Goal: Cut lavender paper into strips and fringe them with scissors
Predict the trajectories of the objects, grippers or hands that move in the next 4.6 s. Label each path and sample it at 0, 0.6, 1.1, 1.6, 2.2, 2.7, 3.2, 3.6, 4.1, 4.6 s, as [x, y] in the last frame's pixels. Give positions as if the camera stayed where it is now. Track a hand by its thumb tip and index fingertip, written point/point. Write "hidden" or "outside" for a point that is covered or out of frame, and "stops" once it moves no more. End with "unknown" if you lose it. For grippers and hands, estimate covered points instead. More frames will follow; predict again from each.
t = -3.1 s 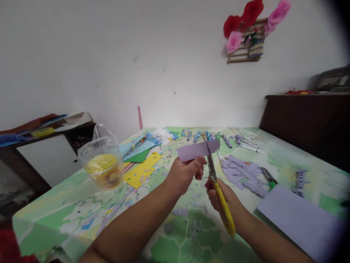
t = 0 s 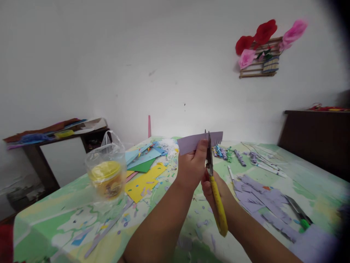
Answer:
lavender paper strip with fringed edge: [200, 140] [193, 138] [202, 141] [201, 141] [200, 142] [201, 143] [204, 144] [211, 145] [214, 146] [218, 149]
scissors with yellow and red handles: [213, 182] [208, 184] [212, 183] [212, 181] [210, 185] [208, 187] [213, 188] [217, 190] stops
left hand: [205, 139]/[208, 153] [200, 138]/[200, 156] [208, 141]/[208, 157] [200, 140]/[194, 155] [197, 144]/[193, 161] [198, 146]/[194, 161] [203, 148]/[201, 161] [209, 150]/[207, 165] [212, 151]/[205, 165] [214, 153]/[205, 167]
right hand: [200, 179]/[201, 182] [195, 183]/[196, 180] [200, 181]/[200, 181] [199, 180]/[200, 184] [197, 185]/[194, 185] [196, 188]/[192, 188] [204, 191]/[197, 189] [209, 195]/[199, 201] [206, 198]/[198, 200] [207, 194]/[199, 206]

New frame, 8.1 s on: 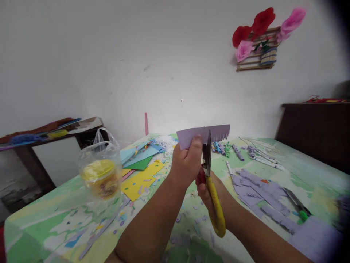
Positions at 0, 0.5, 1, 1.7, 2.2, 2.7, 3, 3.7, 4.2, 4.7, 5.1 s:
lavender paper strip with fringed edge: [203, 134] [214, 137] [210, 137] [211, 139] [212, 141] [212, 139] [212, 140] [210, 142] [213, 139] [217, 141] [210, 133]
left hand: [200, 134]/[203, 148] [211, 140]/[206, 156] [209, 138]/[206, 152] [205, 142]/[199, 155] [208, 146]/[201, 155] [204, 141]/[197, 154] [204, 143]/[197, 157] [202, 144]/[197, 157] [205, 144]/[198, 155] [205, 142]/[197, 156] [201, 134]/[198, 153]
right hand: [195, 184]/[194, 179] [201, 181]/[195, 179] [200, 176]/[199, 181] [195, 180]/[197, 180] [194, 181]/[197, 178] [194, 185]/[192, 182] [198, 187]/[193, 185] [194, 181]/[194, 181] [194, 187]/[192, 181] [199, 187]/[196, 185] [194, 183]/[196, 181]

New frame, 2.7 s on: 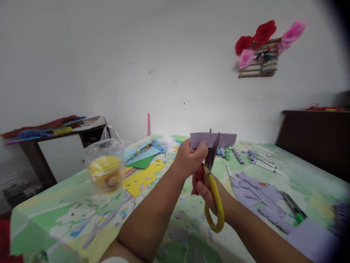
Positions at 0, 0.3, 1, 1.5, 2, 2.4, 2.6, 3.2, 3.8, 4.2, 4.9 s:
left hand: [205, 141]/[199, 152] [205, 142]/[199, 155] [203, 143]/[199, 155] [206, 143]/[200, 153] [207, 140]/[199, 154] [203, 134]/[199, 151] [204, 136]/[199, 152] [208, 138]/[202, 154] [206, 137]/[203, 151] [206, 137]/[205, 151] [199, 136]/[194, 152]
right hand: [194, 181]/[193, 179] [198, 182]/[193, 182] [194, 179]/[194, 179] [194, 183]/[192, 179] [199, 182]/[196, 183] [194, 180]/[196, 178] [194, 182]/[195, 180] [198, 182]/[198, 189] [192, 181]/[195, 183] [193, 181]/[196, 187] [191, 179]/[195, 182]

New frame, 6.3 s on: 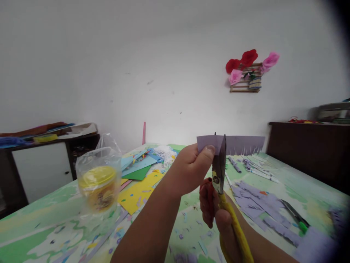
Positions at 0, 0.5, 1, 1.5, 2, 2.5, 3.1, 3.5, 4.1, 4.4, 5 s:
lavender paper strip with fringed edge: [231, 145] [229, 143] [219, 139] [225, 143] [223, 144] [221, 140] [221, 138] [217, 133] [182, 180] [195, 181] [282, 182]
scissors with yellow and red handles: [221, 196] [219, 195] [216, 193] [218, 193] [218, 190] [219, 190] [219, 185] [227, 185] [227, 214] [249, 227] hidden
left hand: [212, 147]/[202, 164] [213, 147]/[204, 162] [208, 144]/[203, 160] [212, 146]/[204, 162] [212, 148]/[205, 163] [214, 146]/[209, 163] [210, 142]/[205, 160] [204, 142]/[200, 157] [186, 218]/[184, 232] [194, 228]/[192, 253] unknown
right hand: [222, 213]/[204, 204] [217, 211]/[200, 205] [211, 202]/[200, 195] [209, 202]/[202, 197] [208, 195]/[205, 195] [209, 195]/[204, 190] [205, 188]/[210, 187] [213, 196]/[218, 190] [222, 232]/[221, 215] [251, 256]/[234, 222] unknown

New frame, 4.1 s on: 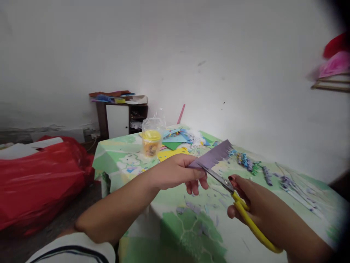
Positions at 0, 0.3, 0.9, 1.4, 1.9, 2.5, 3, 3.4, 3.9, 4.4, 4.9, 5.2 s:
lavender paper strip with fringed edge: [212, 156] [223, 159] [284, 174] outside [297, 238] [249, 142] [234, 129] [239, 129] [240, 128] [234, 129] [238, 128] [239, 128]
scissors with yellow and red handles: [236, 197] [251, 210] outside outside outside [266, 191] [240, 170] [242, 171] [242, 170] [230, 167] [235, 167] [236, 167]
left hand: [208, 177]/[204, 182] [213, 180]/[209, 189] [257, 200]/[242, 220] [313, 225]/[283, 237] [273, 235]/[258, 238] [235, 152]/[234, 158] [227, 138]/[223, 143] [229, 139]/[223, 145] [229, 138]/[222, 145] [221, 137]/[214, 143] [225, 137]/[217, 142] [225, 137]/[219, 143]
right hand: [227, 204]/[231, 195] [243, 224]/[240, 202] outside/[284, 237] outside outside [243, 193]/[261, 202] [228, 178]/[237, 174] [231, 179]/[236, 172] [230, 178]/[236, 175] [218, 166]/[221, 169] [224, 168]/[229, 159] [224, 170]/[231, 157]

